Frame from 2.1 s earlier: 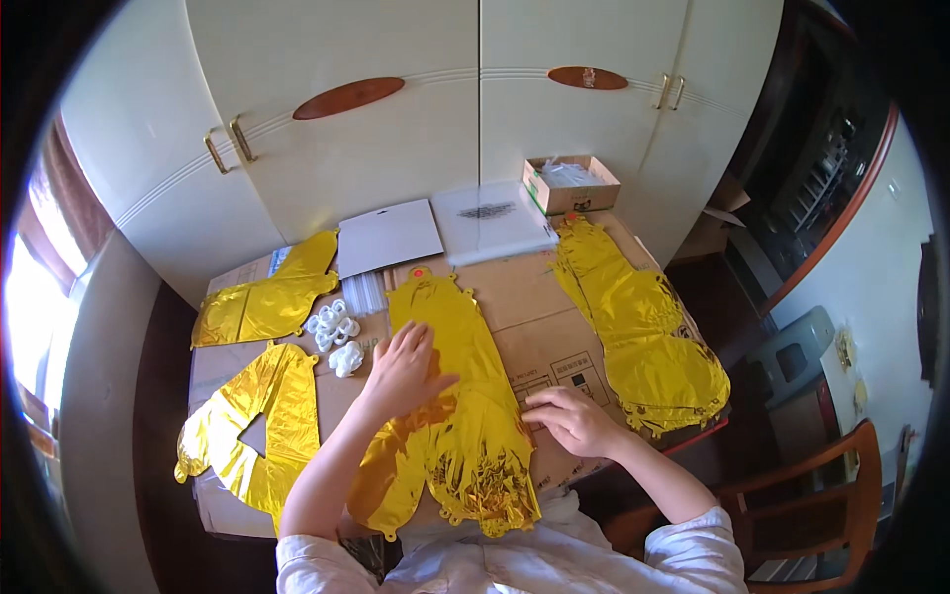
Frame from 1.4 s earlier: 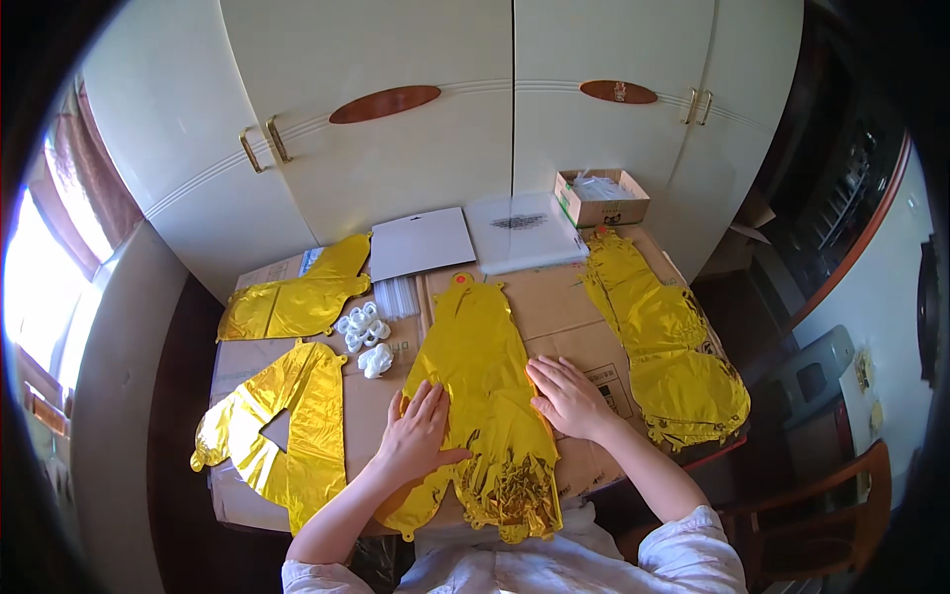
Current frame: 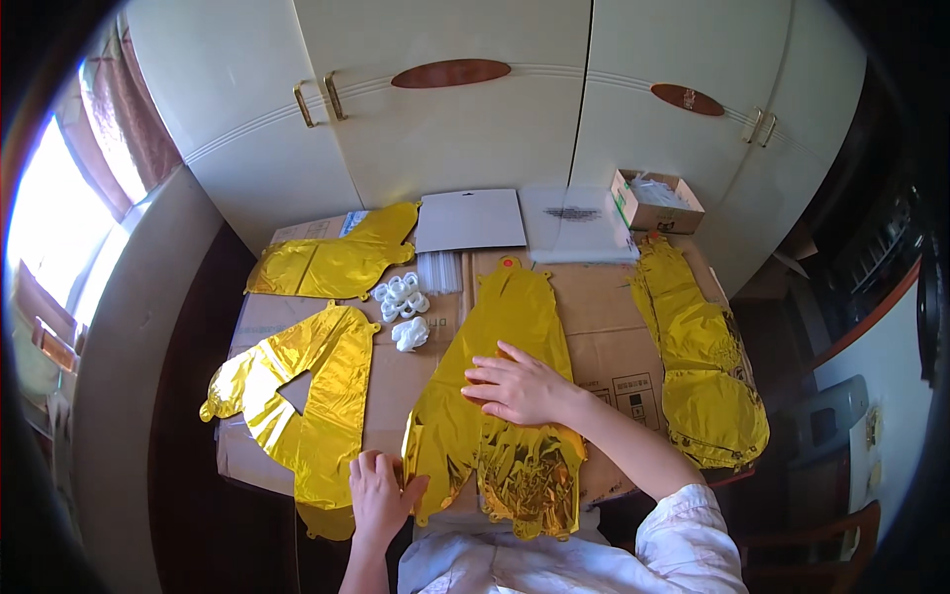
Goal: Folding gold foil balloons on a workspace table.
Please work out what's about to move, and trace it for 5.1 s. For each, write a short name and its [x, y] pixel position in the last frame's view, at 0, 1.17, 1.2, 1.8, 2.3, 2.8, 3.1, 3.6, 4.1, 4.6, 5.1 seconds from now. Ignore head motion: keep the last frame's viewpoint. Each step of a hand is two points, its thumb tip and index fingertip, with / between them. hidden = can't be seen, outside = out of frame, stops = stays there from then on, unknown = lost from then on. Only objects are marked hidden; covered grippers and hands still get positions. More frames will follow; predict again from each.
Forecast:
gold foil letter balloon: [514, 389] [554, 397] stops
left hand: [421, 482]/[394, 466] [530, 490]/[517, 456] [541, 491]/[532, 458] [519, 417]/[516, 376] [520, 403]/[516, 341] [524, 403]/[525, 348] stops
right hand: [486, 408]/[470, 388] [542, 390]/[537, 357] [543, 393]/[538, 358] [554, 408]/[548, 406] [555, 414]/[552, 414] [556, 413]/[554, 408] [541, 452]/[526, 423] [541, 457]/[525, 431] [537, 459]/[515, 441] [535, 467]/[513, 447] [533, 471]/[510, 453]

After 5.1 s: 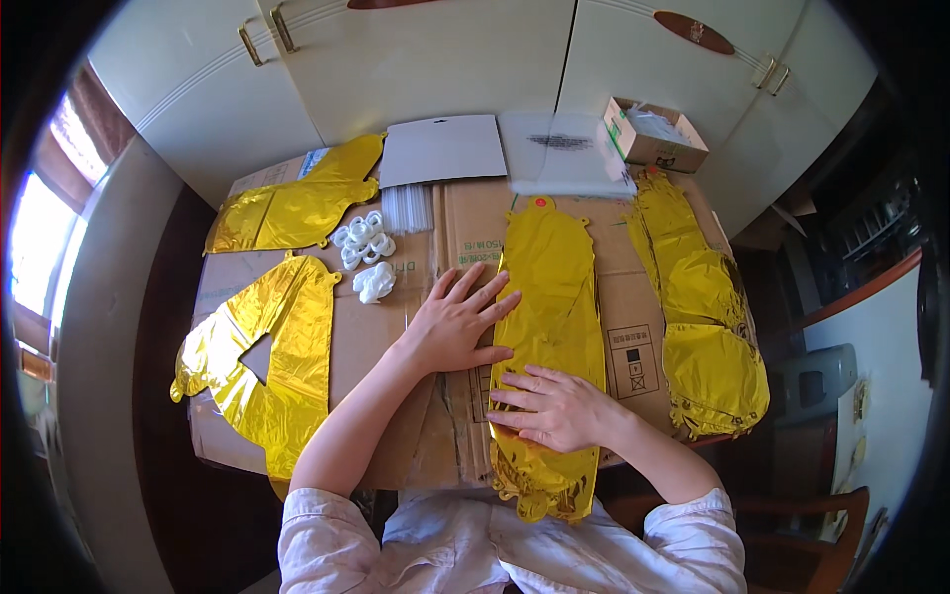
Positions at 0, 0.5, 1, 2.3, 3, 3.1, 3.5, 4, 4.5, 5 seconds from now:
right hand: [520, 436]/[493, 417] [520, 441]/[494, 432] [516, 446]/[486, 434] [514, 443]/[483, 427] [514, 446]/[486, 438] [514, 445]/[486, 438] [516, 446]/[487, 441] [520, 443]/[489, 442] [516, 444]/[485, 430] [513, 448]/[483, 430]

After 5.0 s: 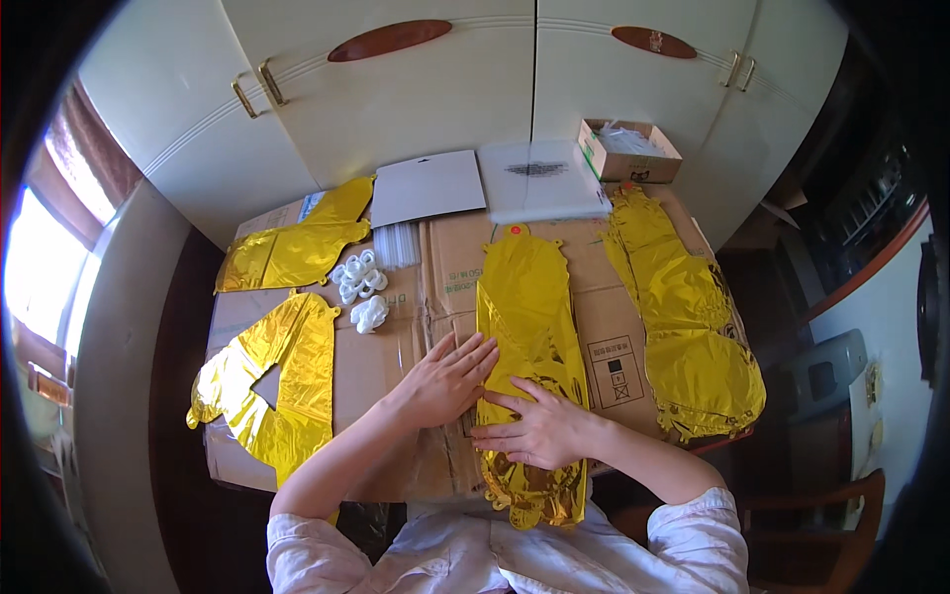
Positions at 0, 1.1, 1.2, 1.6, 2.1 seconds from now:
left hand: [483, 392]/[493, 347] [488, 350]/[473, 298] [486, 337]/[471, 289] [479, 298]/[466, 260] [470, 275]/[455, 241]

